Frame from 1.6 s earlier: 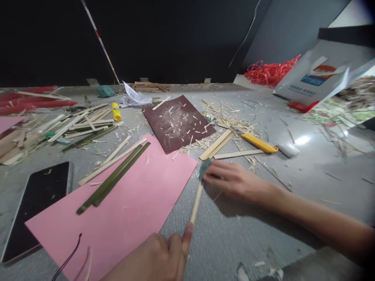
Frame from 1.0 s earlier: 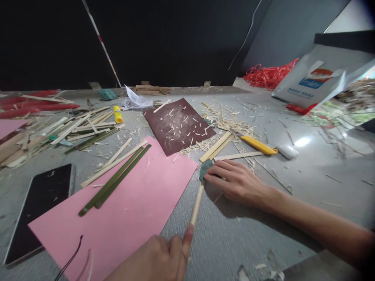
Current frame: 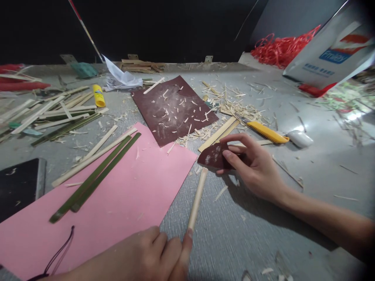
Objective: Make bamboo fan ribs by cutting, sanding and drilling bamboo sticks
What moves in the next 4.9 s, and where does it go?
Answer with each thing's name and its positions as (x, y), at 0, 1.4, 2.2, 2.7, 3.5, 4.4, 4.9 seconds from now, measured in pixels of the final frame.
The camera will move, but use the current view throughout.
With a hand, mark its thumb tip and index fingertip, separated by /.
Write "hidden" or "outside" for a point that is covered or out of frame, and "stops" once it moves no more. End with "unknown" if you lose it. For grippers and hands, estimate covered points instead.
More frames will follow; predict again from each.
flat bamboo strip with green back: (192, 222) (191, 220) (190, 233) (188, 235) (189, 229) (191, 220) (191, 220)
small sandpaper piece, teal backed: (216, 157) (221, 169) (198, 188) (199, 175) (203, 168) (227, 151) (212, 161)
left hand: (169, 255)/(189, 241) (199, 275)/(195, 232) (188, 259)/(193, 231) (187, 261)/(191, 234) (183, 257)/(193, 239) outside/(199, 234) (197, 275)/(196, 237)
right hand: (224, 151)/(221, 143) (218, 173)/(218, 168) (209, 194)/(202, 200) (212, 183)/(201, 191) (212, 182)/(201, 187) (221, 154)/(222, 148) (214, 161)/(218, 153)

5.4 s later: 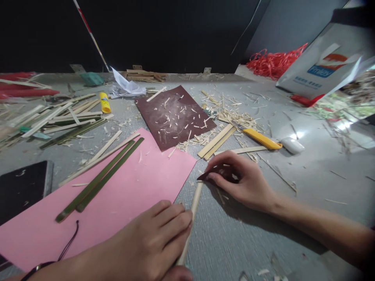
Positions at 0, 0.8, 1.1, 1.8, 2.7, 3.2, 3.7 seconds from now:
flat bamboo strip with green back: (190, 223) (190, 230) (190, 230) (189, 233) (189, 232) (190, 230) (191, 228)
small sandpaper piece, teal backed: (216, 173) (203, 174) (198, 185) (201, 174) (202, 174) (205, 167) (208, 164)
left hand: (197, 270)/(197, 237) (186, 262)/(189, 238) (185, 260)/(188, 235) (183, 263)/(186, 238) (183, 261)/(186, 237) (183, 260)/(185, 237) (184, 257)/(190, 237)
right hand: (212, 175)/(210, 168) (212, 182)/(200, 186) (208, 195)/(196, 200) (206, 188)/(199, 191) (206, 194)/(201, 192) (209, 179)/(203, 183) (220, 165)/(205, 168)

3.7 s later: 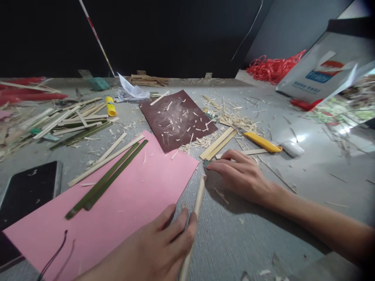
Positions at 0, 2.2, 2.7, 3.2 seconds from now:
flat bamboo strip with green back: (193, 227) hidden hidden (175, 217)
small sandpaper piece, teal backed: (210, 165) (228, 166) stops
right hand: (221, 166)/(207, 169) (222, 166)/(215, 164) stops

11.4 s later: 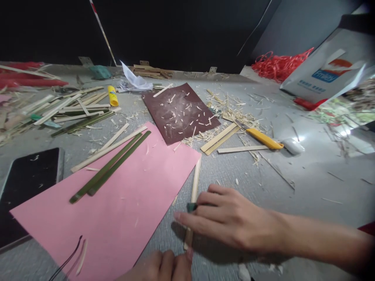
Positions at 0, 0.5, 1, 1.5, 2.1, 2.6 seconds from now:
small sandpaper piece, teal backed: (192, 207) (193, 202) (196, 186) (191, 210) (191, 204) (190, 204)
right hand: (194, 242)/(177, 225) (196, 234)/(178, 221) (201, 198)/(183, 192) (195, 250)/(179, 234) (196, 230)/(178, 218) (197, 225)/(180, 214)

